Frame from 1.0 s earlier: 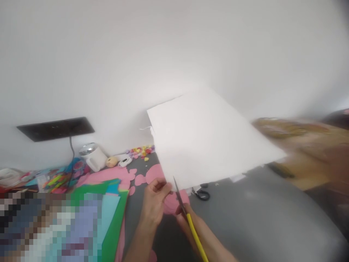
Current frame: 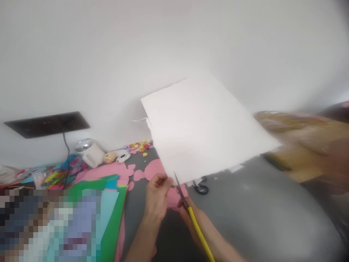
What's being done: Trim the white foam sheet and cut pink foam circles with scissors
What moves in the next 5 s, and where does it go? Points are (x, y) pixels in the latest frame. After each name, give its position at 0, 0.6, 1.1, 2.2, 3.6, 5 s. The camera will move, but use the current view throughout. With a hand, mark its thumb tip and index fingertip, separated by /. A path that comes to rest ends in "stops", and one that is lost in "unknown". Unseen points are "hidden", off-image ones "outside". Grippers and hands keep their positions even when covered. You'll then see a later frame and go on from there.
left hand: (174, 178)/(170, 178) (175, 178)/(170, 179) (176, 178)/(171, 180) (150, 141)/(156, 141) (161, 127)/(158, 133) (161, 135)/(157, 142)
right hand: (178, 209)/(177, 209) (179, 204)/(180, 210) (179, 202)/(180, 210) (181, 204)/(179, 208) (177, 208)/(179, 212) (179, 219)/(180, 216)

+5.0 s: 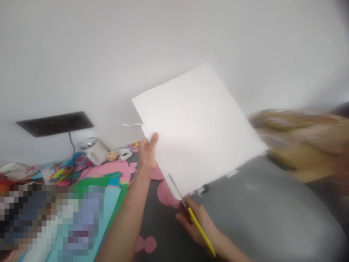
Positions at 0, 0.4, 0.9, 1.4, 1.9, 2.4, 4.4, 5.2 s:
white foam sheet: (195, 130) (200, 133) (202, 133) (198, 134) (206, 139) (206, 136) (169, 95) (151, 130)
scissors with yellow and red handles: (189, 209) (191, 213) (189, 212) (190, 211) (196, 213) (193, 210) (232, 152) (225, 147)
left hand: (160, 133)/(157, 141) (160, 137)/(158, 137) (162, 137)/(160, 140) (159, 139)/(157, 137) (164, 141)/(164, 143) (164, 141)/(164, 143) (118, 171)/(129, 156) (134, 169)/(129, 159)
right hand: (179, 216)/(180, 213) (179, 217)/(184, 220) (176, 215)/(181, 220) (179, 230)/(186, 220) (181, 219)/(184, 216) (181, 210)/(181, 217) (217, 141)/(219, 146) (209, 139)/(213, 136)

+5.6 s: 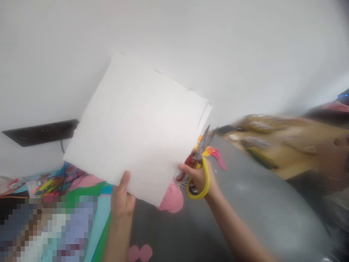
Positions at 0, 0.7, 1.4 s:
white foam sheet: (139, 130) (150, 136) (130, 132)
left hand: (128, 172)/(121, 163) (131, 175)/(129, 165) (118, 176)/(115, 165)

